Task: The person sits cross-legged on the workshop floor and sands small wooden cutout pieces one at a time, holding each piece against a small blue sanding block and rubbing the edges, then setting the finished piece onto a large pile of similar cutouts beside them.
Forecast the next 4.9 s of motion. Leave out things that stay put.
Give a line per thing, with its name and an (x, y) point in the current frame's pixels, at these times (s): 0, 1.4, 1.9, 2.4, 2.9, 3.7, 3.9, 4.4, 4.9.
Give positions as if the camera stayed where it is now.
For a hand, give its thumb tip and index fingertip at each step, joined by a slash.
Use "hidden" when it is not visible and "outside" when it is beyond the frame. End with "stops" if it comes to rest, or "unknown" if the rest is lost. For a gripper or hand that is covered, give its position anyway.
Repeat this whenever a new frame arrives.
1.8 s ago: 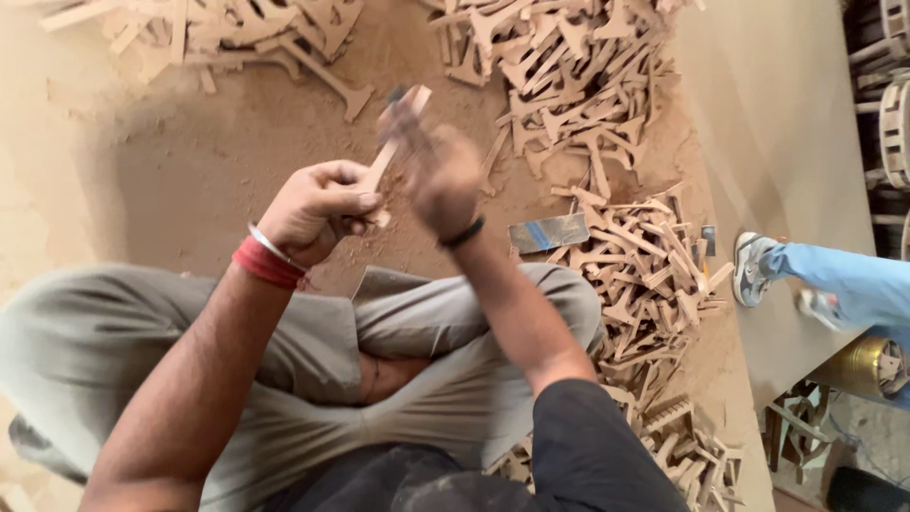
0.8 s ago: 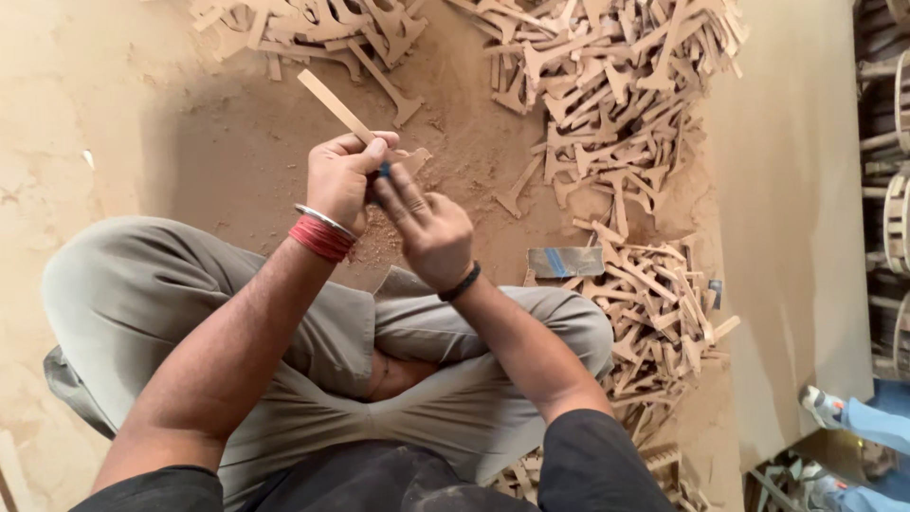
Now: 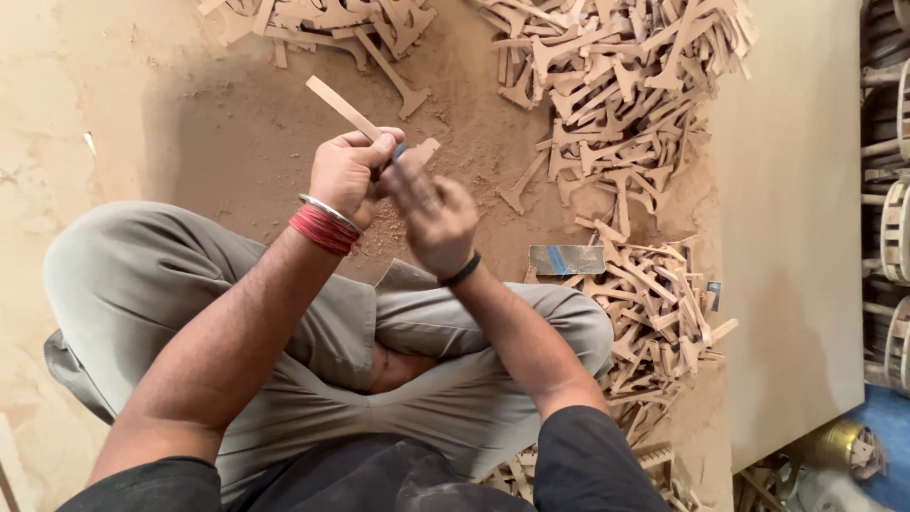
small blue sanding block: (401, 161) (473, 113) (431, 146) (389, 162) (429, 147) (446, 136) (405, 165) (420, 153) (438, 152)
T-shaped wooden cutout: (368, 129) (366, 121) (414, 147) (346, 126) (358, 125) (384, 137) (360, 121) (362, 133) (375, 144)
left hand: (388, 131)/(397, 130) (389, 136)/(396, 136) (412, 156)/(417, 154) (377, 130)/(385, 125) (381, 132)/(396, 136) (399, 150)/(410, 143) (385, 134)/(394, 137) (382, 142)/(394, 146) (382, 144)/(397, 142)
right hand: (421, 183)/(393, 163) (476, 141)/(462, 101) (450, 171)/(432, 142) (414, 199)/(388, 162) (456, 157)/(436, 130) (467, 158)/(451, 123) (430, 178)/(412, 149) (438, 176)/(415, 148) (456, 169)/(441, 154)

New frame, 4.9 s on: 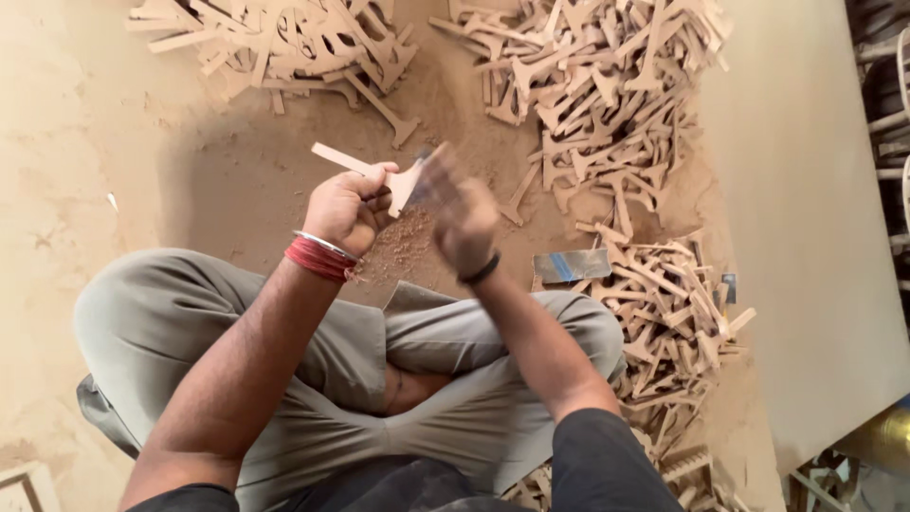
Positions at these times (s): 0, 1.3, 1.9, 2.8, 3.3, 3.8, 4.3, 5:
small blue sanding block: (427, 172) (405, 224) (551, 150) (393, 179) (463, 127) (412, 160) (431, 164) (441, 145)
T-shaped wooden cutout: (522, 189) (522, 189) (480, 186) (407, 181) (404, 174) (429, 170) (442, 169) (413, 175)
right hand: (446, 187)/(429, 174) (422, 221)/(414, 223) (561, 164)/(552, 134) (417, 187)/(409, 144) (449, 183)/(448, 149) (449, 181)/(430, 150) (437, 180)/(426, 158) (446, 169)/(430, 134)

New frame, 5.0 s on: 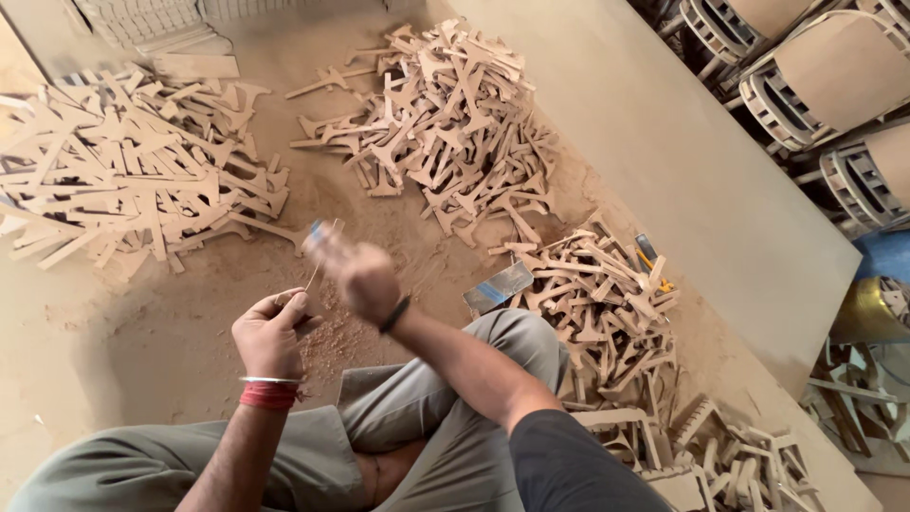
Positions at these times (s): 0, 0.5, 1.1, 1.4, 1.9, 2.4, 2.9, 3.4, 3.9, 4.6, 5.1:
small blue sanding block: (318, 239) (302, 263) (302, 276) (334, 244) (317, 263) (347, 208) (304, 265) (300, 276) (278, 306) (277, 308) (284, 282)
T-shaped wooden cutout: (314, 273) (314, 269) (320, 269) (329, 272) (323, 272) (324, 269) (322, 290) (244, 284) (233, 281) (228, 288) (236, 285)
left hand: (297, 291)/(300, 291) (293, 293)/(297, 292) (292, 293)/(299, 292) (297, 294)/(311, 290) (295, 296)/(305, 296) (298, 303)/(305, 306) (335, 308)/(339, 302) (277, 280)/(274, 278) (268, 276)/(272, 273) (260, 280)/(261, 276) (256, 269)/(261, 263)
right hand: (333, 257)/(305, 235) (330, 274)/(305, 255) (330, 276)/(308, 262) (338, 258)/(317, 245) (348, 258)/(325, 245) (360, 248)/(331, 226) (328, 286)/(301, 260) (324, 298)/(302, 267) (315, 303)/(281, 295) (314, 302)/(281, 296) (312, 302)/(284, 285)

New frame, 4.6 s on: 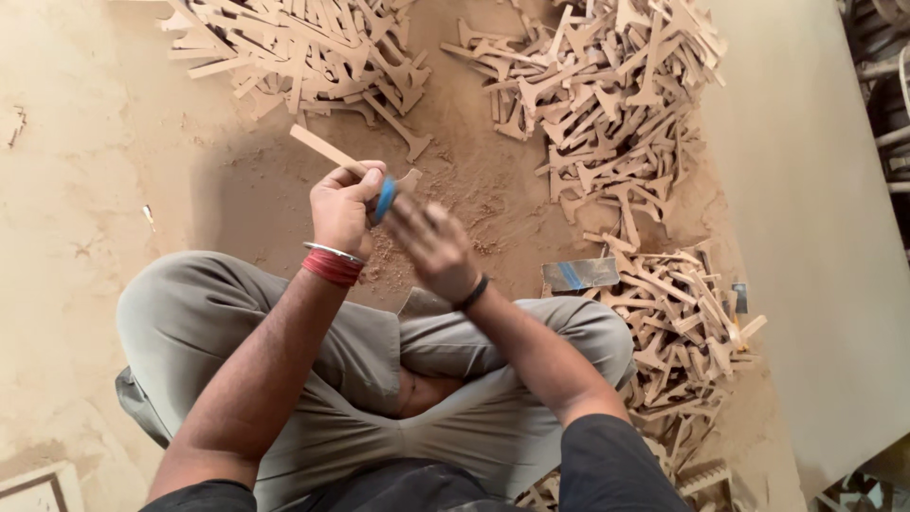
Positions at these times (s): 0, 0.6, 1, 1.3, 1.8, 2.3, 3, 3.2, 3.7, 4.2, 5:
small blue sanding block: (388, 203) (403, 182) (385, 202) (391, 199) (389, 194) (412, 173) (402, 184) (409, 178) (457, 159) (419, 172) (474, 139)
T-shaped wooden cutout: (351, 165) (358, 163) (356, 165) (356, 170) (351, 168) (371, 183) (345, 156) (357, 163) (393, 184) (360, 166) (357, 164)
left hand: (378, 170)/(380, 166) (376, 157)/(382, 153) (381, 156)/(391, 153) (384, 167)/(391, 166) (381, 172)/(388, 174) (382, 184)/(398, 179) (380, 166)/(388, 166) (388, 172)/(398, 171) (403, 191)/(409, 182) (393, 178)/(396, 169) (376, 169)/(387, 161)
right hand: (421, 212)/(398, 195) (419, 212)/(402, 184) (411, 217)/(385, 189) (418, 214)/(399, 186) (421, 214)/(403, 192) (417, 220)/(401, 205) (419, 215)/(399, 198) (438, 192)/(415, 174) (464, 191)/(445, 160) (444, 205)/(422, 177) (469, 180)/(453, 145)

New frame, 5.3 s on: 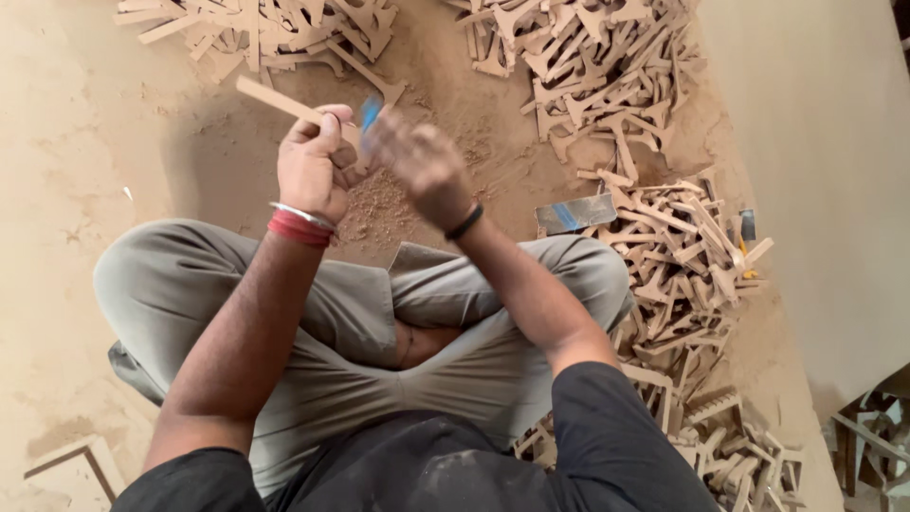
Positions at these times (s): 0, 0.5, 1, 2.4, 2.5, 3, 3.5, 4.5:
small blue sanding block: (374, 119) (394, 142) (466, 77) (553, 103) (550, 102) (551, 103) (536, 107) (515, 114)
T-shaped wooden cutout: (310, 115) (352, 105) (425, 134) hidden hidden hidden hidden hidden
T-shaped wooden cutout: hidden hidden hidden hidden hidden hidden (481, 197) (440, 188)
left hand: (336, 113)/(344, 108) (378, 127)/(383, 100) (415, 175)/(427, 157) (556, 155)/(573, 118) (549, 165)/(562, 128) (539, 165)/(551, 133) (466, 217)/(483, 201) (439, 194)/(445, 181)
right hand: (405, 155)/(375, 131) (420, 171)/(391, 139) (467, 122)/(433, 83) (557, 123)/(554, 93) (554, 117)/(553, 86) (553, 115)/(555, 87) (539, 111)/(538, 84) (516, 122)/(506, 86)

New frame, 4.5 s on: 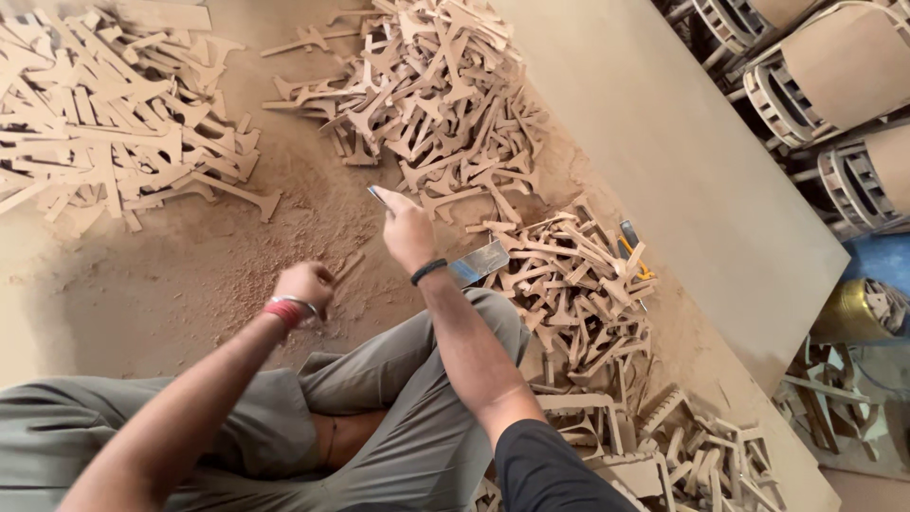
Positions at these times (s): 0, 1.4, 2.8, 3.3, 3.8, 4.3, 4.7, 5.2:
small blue sanding block: (380, 198) (329, 180) (327, 171) (295, 202) (302, 203) (293, 203) (277, 211) (317, 171)
T-shaped wooden cutout: (336, 279) (299, 222) (299, 217) (305, 213) (307, 218) (305, 216) stops
left hand: (335, 285)/(340, 271) (279, 238)/(276, 226) (275, 235)/(272, 221) (278, 233)/(276, 222) (283, 236)/(289, 221) (285, 233)/(294, 243) (275, 231)/(284, 241) (272, 233)/(277, 240)
right hand: (382, 204)/(364, 177) (331, 223)/(307, 193) (324, 208)/(311, 180) (324, 213)/(309, 189) (321, 220)/(299, 199) (321, 218)/(300, 188) (313, 216)/(294, 193) (322, 205)/(307, 187)

